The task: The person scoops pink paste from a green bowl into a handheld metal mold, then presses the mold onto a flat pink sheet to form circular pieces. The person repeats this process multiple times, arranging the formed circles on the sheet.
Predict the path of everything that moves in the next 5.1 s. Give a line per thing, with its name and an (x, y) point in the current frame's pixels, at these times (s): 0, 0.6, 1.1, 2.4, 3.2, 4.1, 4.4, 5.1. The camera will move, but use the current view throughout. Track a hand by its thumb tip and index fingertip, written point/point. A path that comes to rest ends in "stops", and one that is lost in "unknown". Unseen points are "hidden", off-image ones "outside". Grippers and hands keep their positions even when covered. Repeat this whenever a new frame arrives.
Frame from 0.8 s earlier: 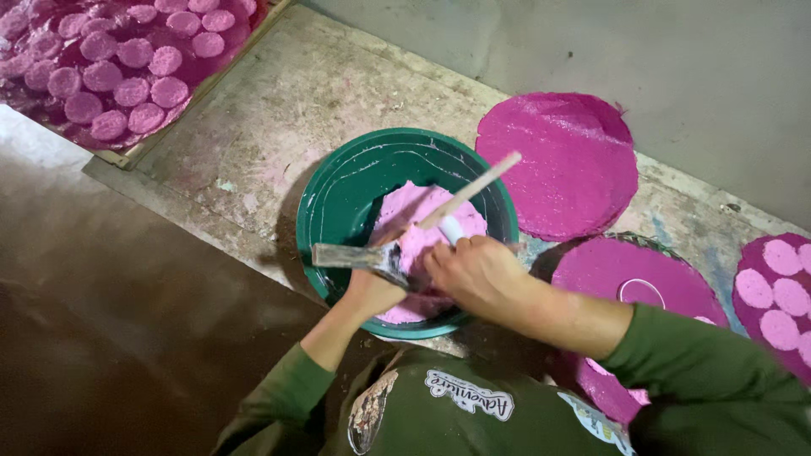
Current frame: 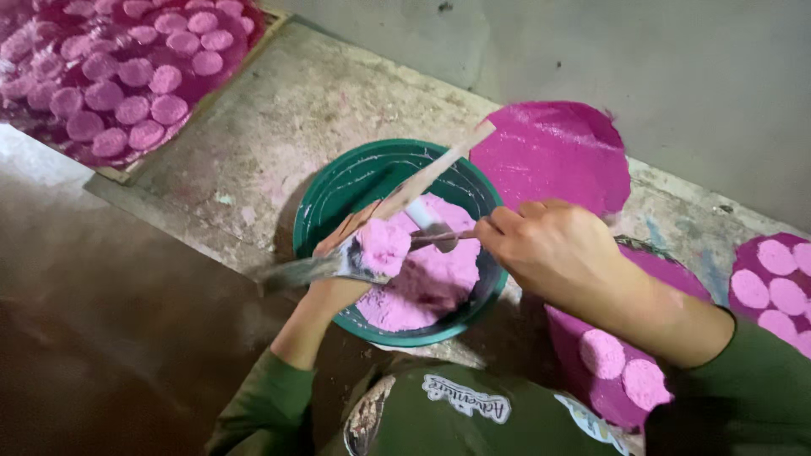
handheld metal mold press: (374, 251) (386, 254) (372, 247) (342, 203) (470, 349) outside outside outside
narrow paste spatula: (440, 237) (434, 241) (430, 244) (409, 260) hidden (364, 336) stops
thin white ring: (638, 304) (638, 304) (638, 304) (638, 304) (638, 304) (649, 334) (620, 322) (622, 339)
round pink sheet with four paste circles: (627, 329) (627, 329) (627, 329) (627, 329) (627, 329) (627, 329) (627, 329) (620, 356)
left hand: (391, 254)/(378, 211) (408, 271)/(402, 222) (393, 250)/(385, 204) (347, 194)/(304, 166) (456, 360)/(466, 321) (624, 319)/(611, 290) (573, 303)/(568, 294) (531, 342)/(533, 327)
right hand: (514, 255)/(507, 246) (460, 275)/(460, 265) (490, 266)/(481, 250) (421, 275)/(402, 250) (558, 417)/(535, 410) outside outside outside

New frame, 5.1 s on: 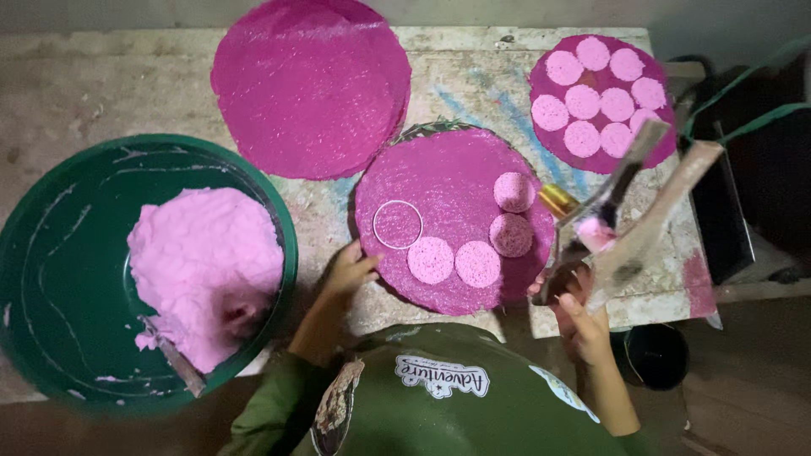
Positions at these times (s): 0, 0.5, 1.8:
handheld metal mold press: (598, 234) (606, 235) (424, 197)
round pink sheet with four paste circles: (454, 219) (466, 204) (472, 200)
left hand: (380, 250)/(380, 235) (407, 243)/(391, 222) (328, 138)/(342, 139)
right hand: (564, 299)/(562, 264) (569, 285)/(571, 261) (464, 205)/(473, 238)

